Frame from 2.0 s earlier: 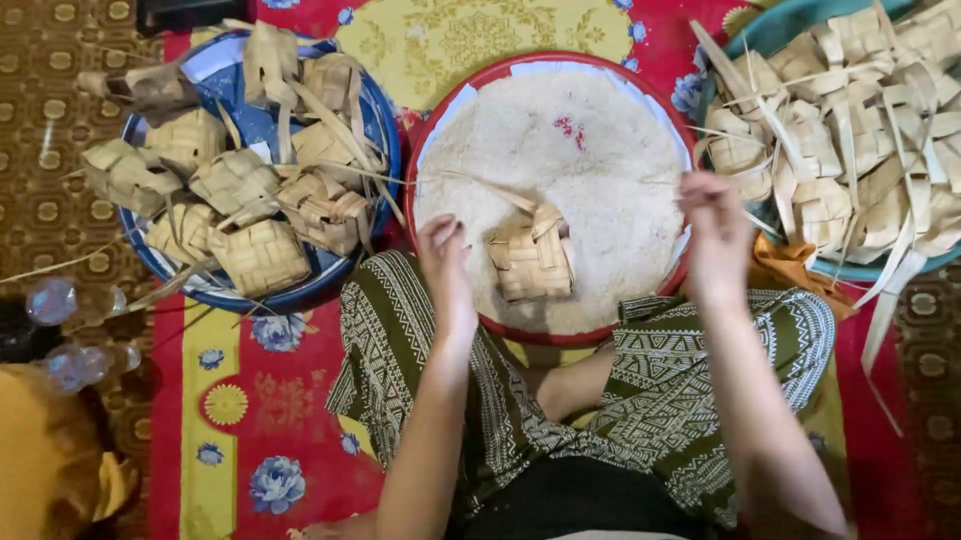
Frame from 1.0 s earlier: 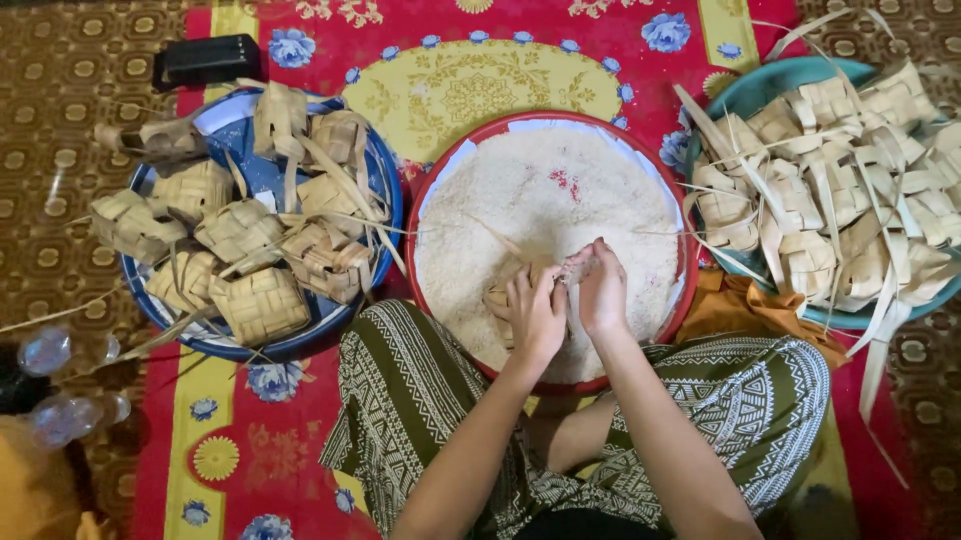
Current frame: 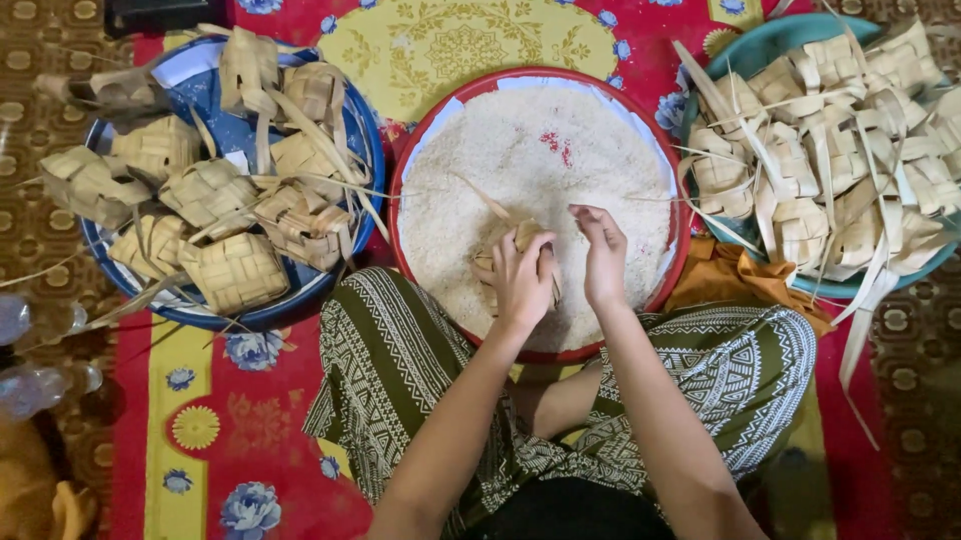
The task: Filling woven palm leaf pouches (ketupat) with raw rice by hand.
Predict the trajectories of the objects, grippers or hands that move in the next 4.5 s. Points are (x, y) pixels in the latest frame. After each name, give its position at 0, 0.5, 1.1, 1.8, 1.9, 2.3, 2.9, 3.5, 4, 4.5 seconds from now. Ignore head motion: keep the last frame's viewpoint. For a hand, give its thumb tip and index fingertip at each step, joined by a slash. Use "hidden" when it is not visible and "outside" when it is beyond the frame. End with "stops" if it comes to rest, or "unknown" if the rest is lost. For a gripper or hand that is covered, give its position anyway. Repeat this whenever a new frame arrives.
left hand: (546, 249)/(551, 239) (562, 260)/(551, 237) (556, 267)/(556, 238) (559, 258)/(553, 230) stops
right hand: (584, 209)/(570, 210) (606, 224)/(589, 221) (592, 210)/(583, 211) (600, 187)/(584, 209) (602, 192)/(584, 213) (584, 223)/(577, 224) (597, 197)/(572, 207) (602, 211)/(590, 212) (594, 211)/(591, 202) (611, 216)/(598, 214)

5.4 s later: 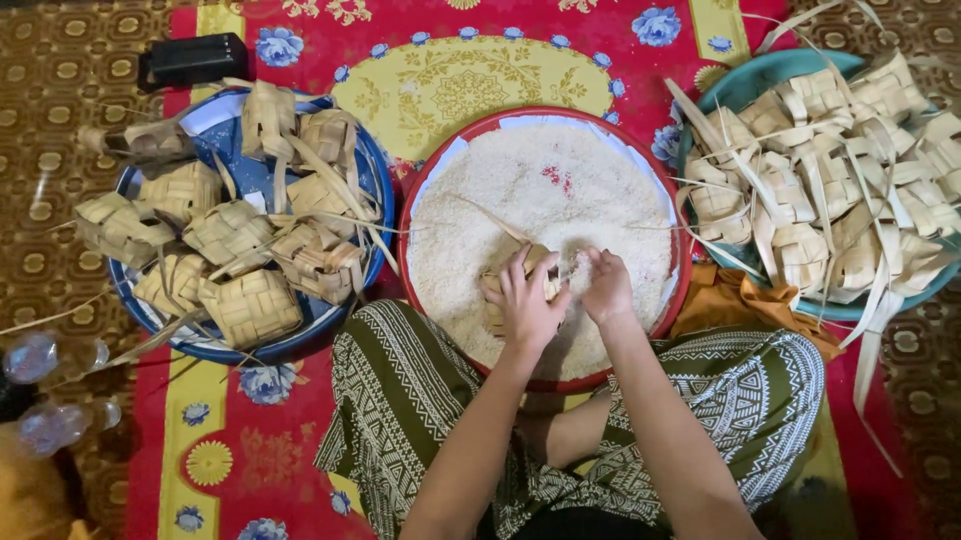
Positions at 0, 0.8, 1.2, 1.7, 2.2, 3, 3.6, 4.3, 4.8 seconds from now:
right hand: (607, 251)/(591, 246) (573, 263)/(570, 253) (597, 228)/(580, 234) (600, 251)/(594, 242) (606, 228)/(585, 235) (603, 240)/(589, 237) (627, 229)/(600, 239) (610, 233)/(588, 245) (582, 252)/(578, 246)

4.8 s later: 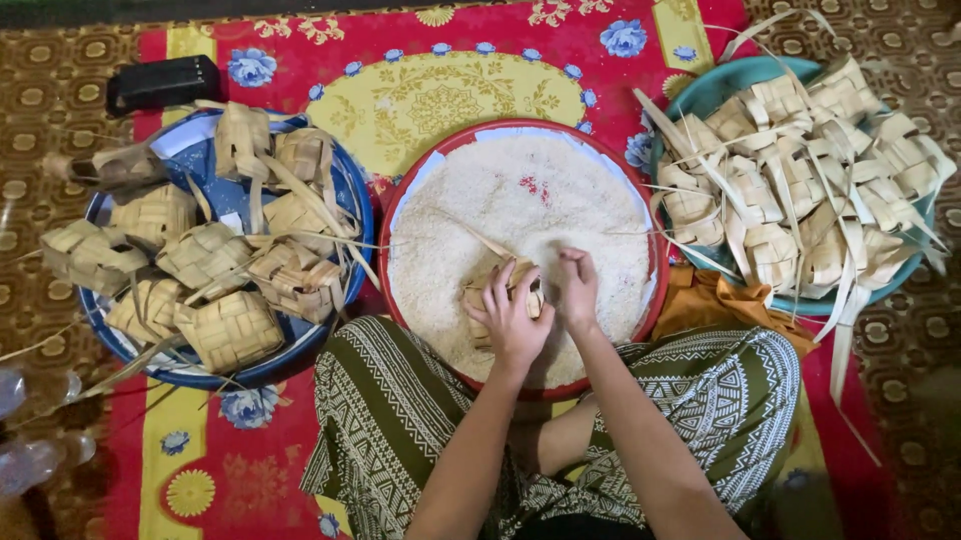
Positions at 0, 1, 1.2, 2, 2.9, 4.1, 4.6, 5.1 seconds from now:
woven palm leaf pouch: (503, 300) (502, 302) (500, 303) (502, 302) (498, 359) (524, 405) stops
red basin of rice: (524, 258) (524, 258) (524, 258) (524, 258) (524, 258) (546, 270) (540, 307) (540, 312)
left hand: (543, 304)/(539, 271) (543, 304)/(537, 270) (542, 304)/(537, 269) (543, 302)/(538, 269) (541, 314)/(506, 275) (410, 293)/(400, 289) (401, 332)/(399, 333) (404, 348)/(404, 350)
right hand: (562, 259)/(558, 253) (574, 246)/(566, 244) (562, 264)/(553, 264) (577, 247)/(563, 242) (543, 284)/(543, 262) (672, 276)/(687, 283) (665, 305)/(682, 298) (657, 288)/(675, 283)

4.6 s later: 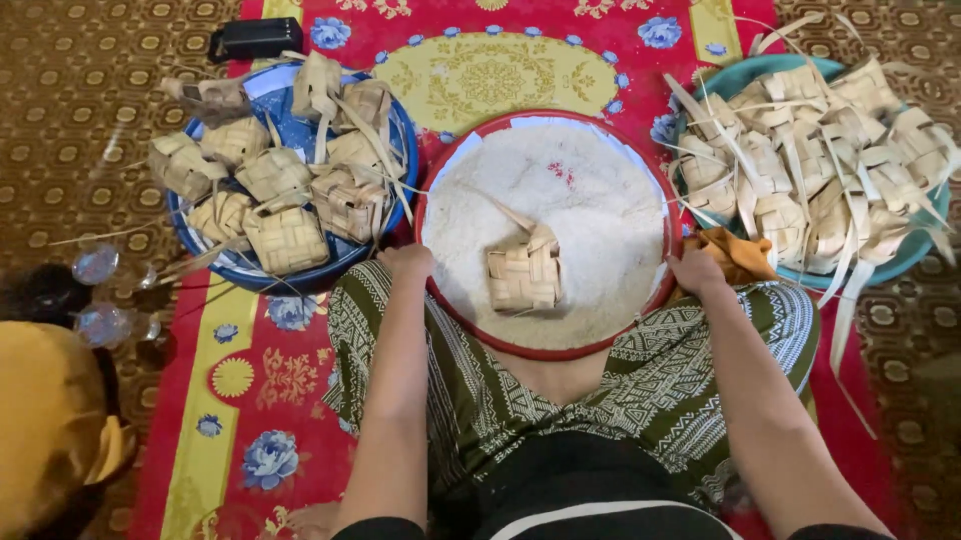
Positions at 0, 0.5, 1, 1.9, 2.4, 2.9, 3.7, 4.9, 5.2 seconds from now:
woven palm leaf pouch: (524, 274) (524, 274) (524, 274) (524, 274) (524, 274) (524, 274) (524, 274) (510, 260) (513, 259)
orange cloth: (736, 255) (736, 255) (728, 250) (713, 252) stops
left hand: (422, 254)/(419, 261) (423, 256)/(423, 264) (467, 258)/(458, 258) (495, 476)/(481, 468) (441, 531)/(457, 520) (467, 441)/(493, 439) (535, 364)/(533, 349) (559, 255)/(544, 228) (555, 254)/(547, 229)
right hand: (666, 257)/(684, 257) (661, 244)/(680, 245) (676, 235)/(713, 227) (632, 454)/(650, 462) (706, 498)/(702, 495) (710, 511)/(688, 506) (575, 368)/(582, 366) (574, 233)/(573, 238) (604, 234)/(594, 229)

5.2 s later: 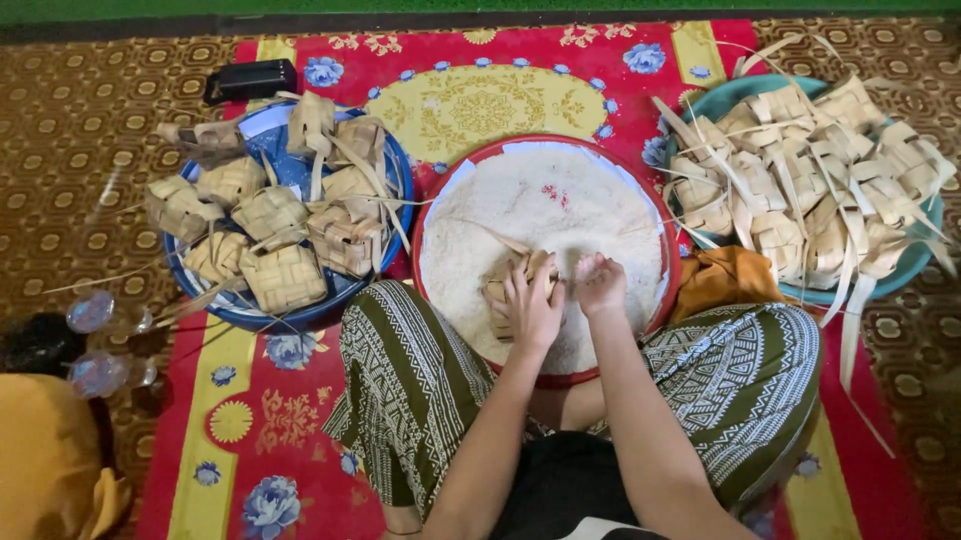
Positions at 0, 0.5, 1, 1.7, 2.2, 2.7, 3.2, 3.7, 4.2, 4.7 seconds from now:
right hand: (607, 259)/(597, 254) (585, 234)/(561, 247) (593, 271)/(588, 270) (594, 241)/(566, 243) (610, 273)/(597, 259) (597, 236)/(572, 245) (586, 268)/(577, 262) (606, 236)/(589, 239) (594, 252)/(584, 245) (607, 249)/(593, 244)

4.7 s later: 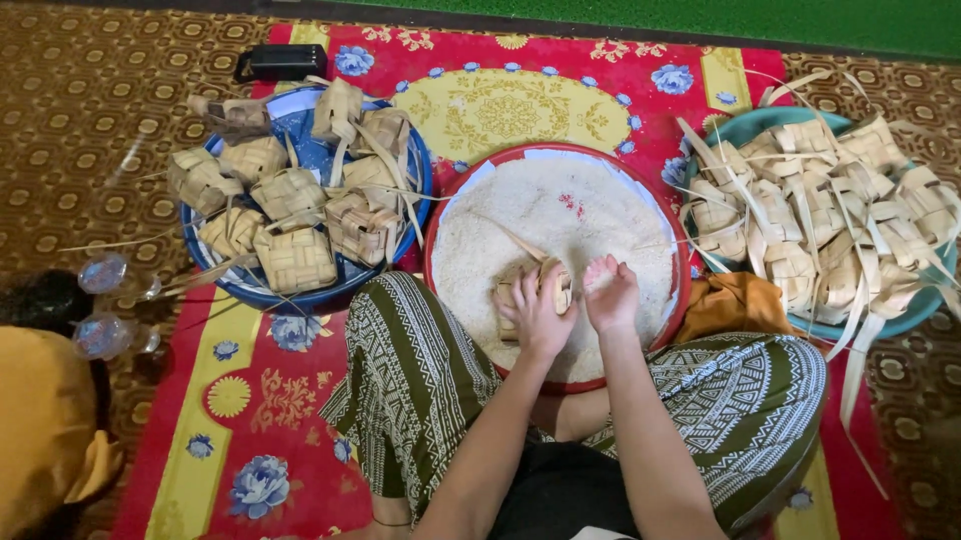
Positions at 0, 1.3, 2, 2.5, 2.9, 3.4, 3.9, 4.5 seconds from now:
right hand: (619, 261)/(606, 255) (613, 248)/(596, 255) (585, 276)/(582, 267) (608, 247)/(592, 249) (608, 251)/(594, 245) (603, 273)/(592, 269) (593, 241)/(575, 252) (575, 281)/(576, 276)

